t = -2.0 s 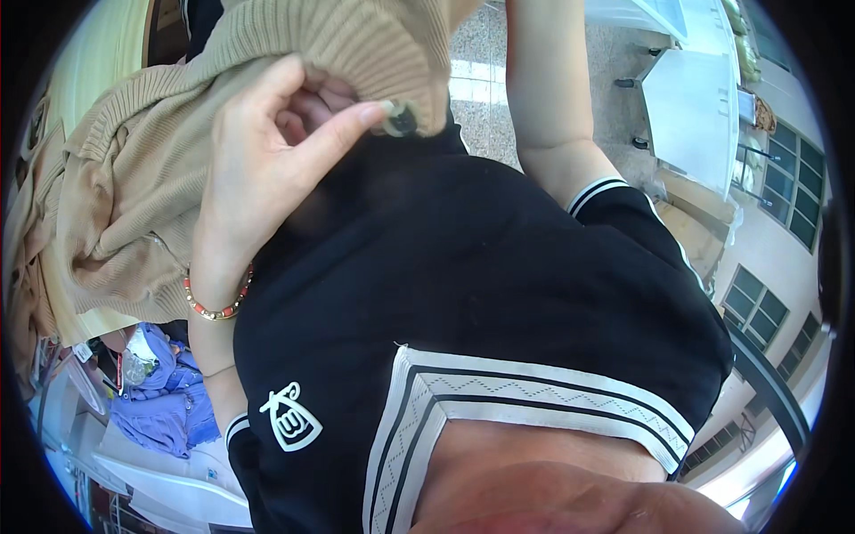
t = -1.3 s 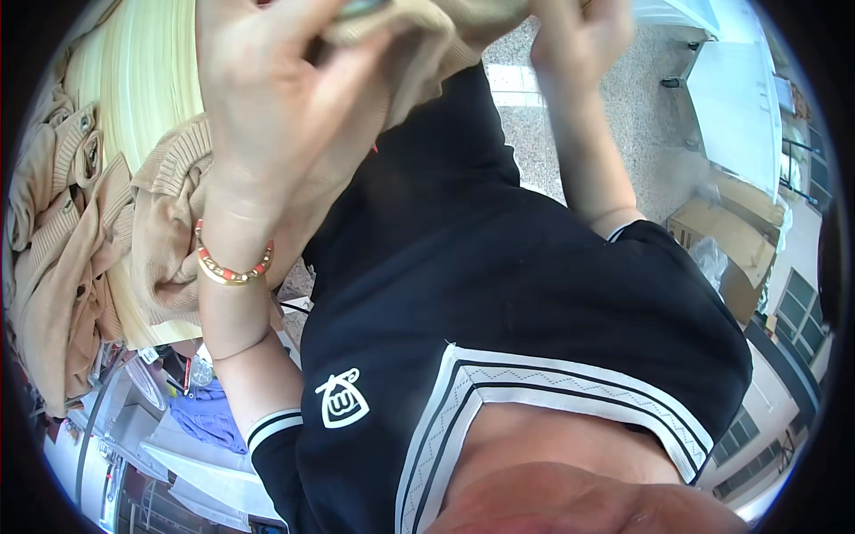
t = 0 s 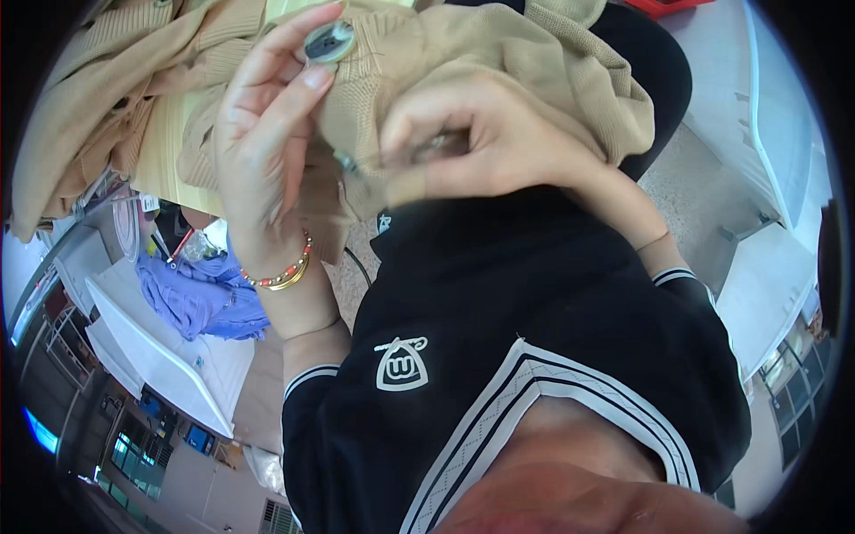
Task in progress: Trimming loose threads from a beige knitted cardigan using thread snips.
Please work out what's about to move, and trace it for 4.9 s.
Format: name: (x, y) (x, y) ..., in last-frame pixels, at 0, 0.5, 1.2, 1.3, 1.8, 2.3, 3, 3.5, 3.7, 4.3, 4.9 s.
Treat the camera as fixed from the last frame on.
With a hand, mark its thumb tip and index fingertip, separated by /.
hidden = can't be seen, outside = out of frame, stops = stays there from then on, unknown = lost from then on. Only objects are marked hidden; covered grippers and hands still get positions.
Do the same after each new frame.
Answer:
beige knitted cardigan: (374, 100) (397, 91) (400, 90) (401, 91) (405, 90) (410, 89) (447, 104) (397, 92) (388, 103) (396, 105) (405, 91)
metal thread snips: (438, 144) (456, 25) (432, 33) (433, 34) (433, 36) (476, 48) (460, 42) (448, 39) (443, 37) (428, 35) (467, 11)
left hand: (299, 72)/(294, 11) (347, 50)/(348, 18) (342, 50)/(351, 22) (344, 51)/(352, 23) (364, 44)/(377, 15) (359, 49)/(355, 7) (375, 49)/(402, 30) (295, 89)/(239, 20) (329, 80)/(307, 25) (355, 66)/(339, 10) (363, 27)/(364, 16)
right hand: (404, 201)/(393, 171) (423, 67)/(413, 2) (430, 44)/outside (430, 43)/outside (438, 43)/(417, 3) (470, 68)/outside outside outside (405, 74)/(390, 2) (381, 71)/(394, 78) (406, 26)/(404, 0)

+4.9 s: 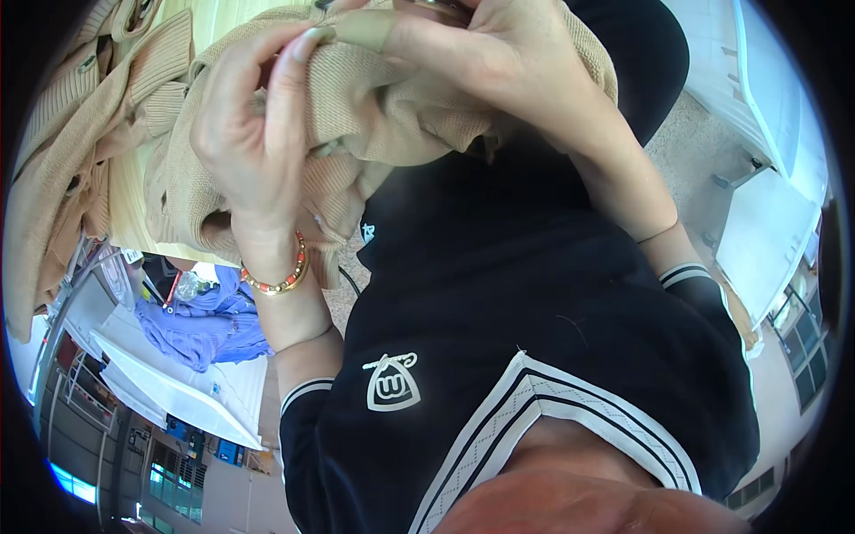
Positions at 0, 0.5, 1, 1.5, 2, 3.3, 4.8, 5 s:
beige knitted cardigan: (367, 113) (355, 108) (357, 99) (359, 96) (361, 104) (369, 98) (370, 104) (369, 106)
metal thread snips: (427, 5) (376, 33) (360, 26) (359, 28) (347, 35) (364, 34) (346, 38) (342, 39)
left hand: (305, 42)/(303, 29) (293, 42)/(293, 29) (299, 26)/(299, 18) (307, 15)/(308, 10) (289, 22)/(293, 6) (304, 13)/(312, 1) stops
right hand: (352, 38)/(345, 4) (391, 46)/(342, 3) (399, 42)/outside (395, 50)/(335, 5) (404, 64)/(347, 8) (400, 43)/(371, 6) (392, 34)/(350, 8) (397, 43)/(357, 15)

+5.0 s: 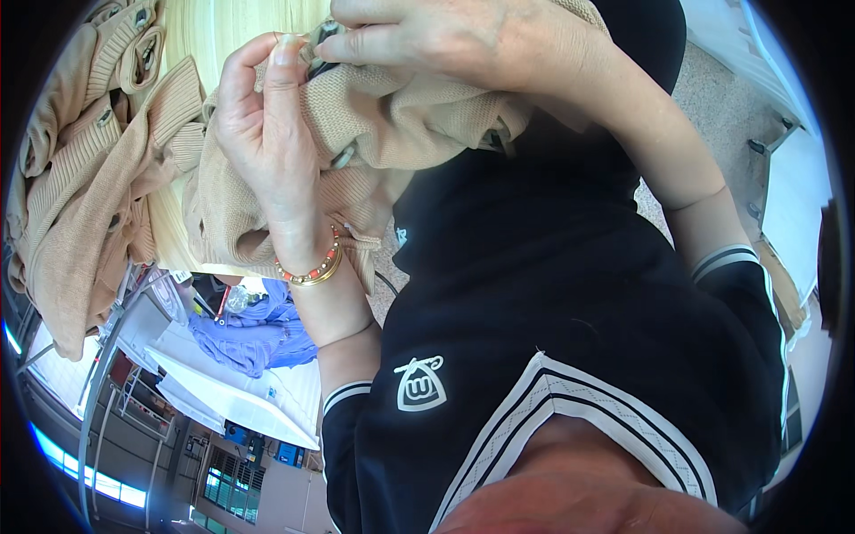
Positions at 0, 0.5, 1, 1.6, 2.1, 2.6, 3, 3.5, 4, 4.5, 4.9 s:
beige knitted cardigan: (367, 120) (360, 120) (359, 119) (363, 115) (362, 118) (358, 117) (360, 112) (363, 113) (366, 140) (368, 149) (341, 141)
metal thread snips: (325, 65) (346, 37) (338, 44) (326, 36) (307, 51) (318, 46) (312, 41) (300, 49) (350, 43) (423, 42) (353, 58)
left hand: (280, 47)/(285, 32) (260, 70)/(257, 64) (270, 71)/(260, 63) (253, 67)/(245, 63) (245, 62)/(241, 60) (238, 50)/(236, 48) (250, 45)/(243, 47) (262, 47)/(258, 46) (286, 169)/(268, 153) (270, 121)/(262, 85) (210, 132)/(191, 104)
right hand: (377, 58)/(333, 40) (374, 44)/(326, 13) (363, 52)/(317, 16) (342, 52)/(332, 17) (339, 58)/(348, 38) (344, 51)/(360, 27) (333, 52)/(349, 31) (334, 51)/(351, 35) (364, 12)/outside (389, 93)/(348, 19) (340, 100)/(244, 48)

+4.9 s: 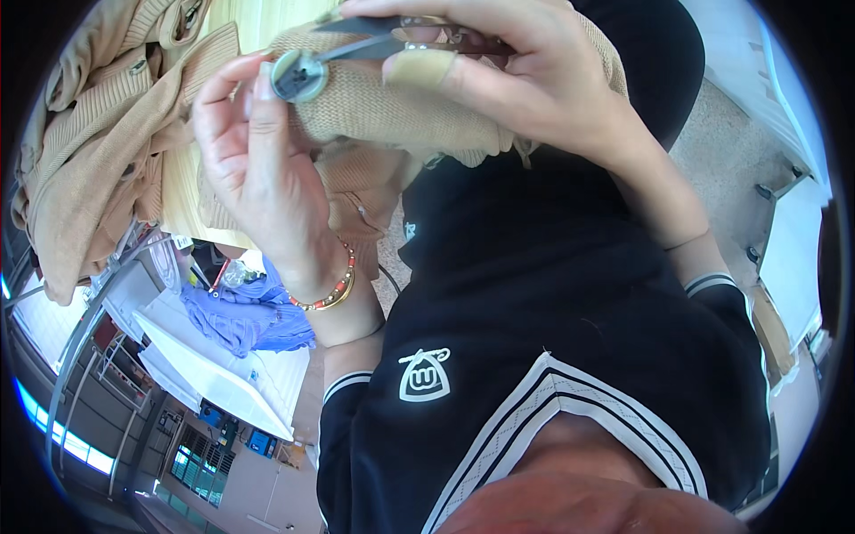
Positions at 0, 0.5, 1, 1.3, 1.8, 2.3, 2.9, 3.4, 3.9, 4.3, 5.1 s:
beige knitted cardigan: (374, 117) (369, 116) (377, 107) (381, 108) (389, 126) (397, 132) (380, 122) (389, 116) stops
metal thread snips: (407, 37) (380, 61) (368, 51) (421, 13) hidden hidden (415, 68) (402, 58) (409, 47) (405, 49) (406, 54)
left hand: (253, 84)/(239, 56) (275, 77)/(255, 55) (280, 73)/(262, 49) (297, 78)/(268, 30) (334, 105)/(356, 62) (347, 123)/(364, 87) (297, 76)/(300, 51) (299, 68)/(302, 45) (288, 82)/(295, 54) (288, 85)/(295, 55) (294, 82)/(301, 51)
right hand: (387, 74)/(314, 7) (389, 73)/(338, 28) (383, 80)/(368, 28) (402, 51)/outside (409, 37)/outside (423, 31)/outside (416, 83)/(378, 39) (408, 67)/(376, 24) (414, 61)/(384, 16) (411, 62)/(382, 21) (413, 72)/(376, 29)

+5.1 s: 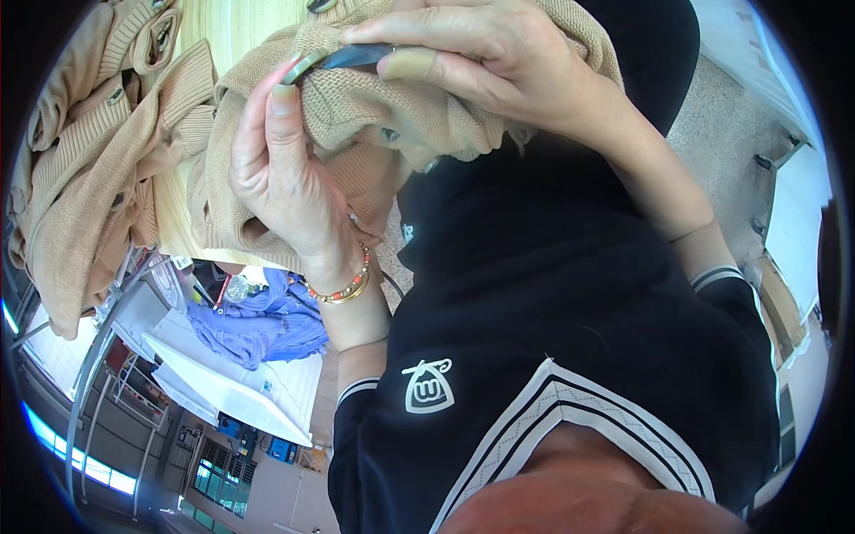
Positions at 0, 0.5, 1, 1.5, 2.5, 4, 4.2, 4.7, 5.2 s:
beige knitted cardigan: (367, 120) (365, 121) (364, 122) (366, 121) (387, 117) (383, 116) (387, 131) (398, 123) (403, 119)
metal thread snips: (379, 53) (380, 54) (381, 56) (375, 58) hidden hidden (437, 63) (424, 43) (451, 27)
left hand: (266, 97)/(271, 64) (275, 94)/(281, 60) (281, 89)/(286, 59) (295, 81)/(296, 54) (301, 103)/(324, 63) (326, 103)/(324, 88) (328, 104)/(331, 85) (336, 100)/(336, 80) (322, 78)/(325, 68)
right hand: (389, 71)/(344, 31) (388, 69)/(343, 32) (401, 61)/(345, 21) (428, 59)/(354, 13) outside outside (409, 103)/(364, 30) (410, 62)/(371, 41) (432, 68)/(406, 6)

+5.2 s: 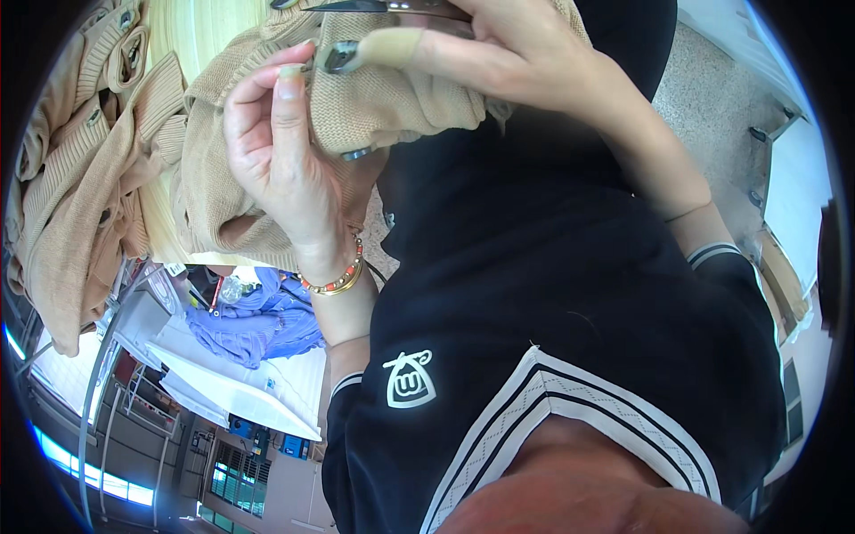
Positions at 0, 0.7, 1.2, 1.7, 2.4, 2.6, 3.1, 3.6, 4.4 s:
metal thread snips: (394, 7) (371, 19) (377, 28) (382, 36) (374, 28) (374, 27) (408, 50) (401, 49) (376, 55)
left hand: (278, 76)/(280, 65) (291, 87)/(292, 72) (273, 79)/(277, 67) (273, 82)/(271, 71) (303, 74)/(307, 49) (307, 70)/(311, 47) (301, 75)/(303, 52) (313, 73)/(314, 51) (308, 73)/(306, 40)
right hand: (376, 51)/outside (353, 43)/(341, 34) (360, 42)/(340, 3) (383, 51)/(372, 32) (372, 41)/(365, 27) (373, 42)/(362, 24) (420, 58)/(383, 18) (408, 56)/(380, 26) (399, 73)/(374, 22)

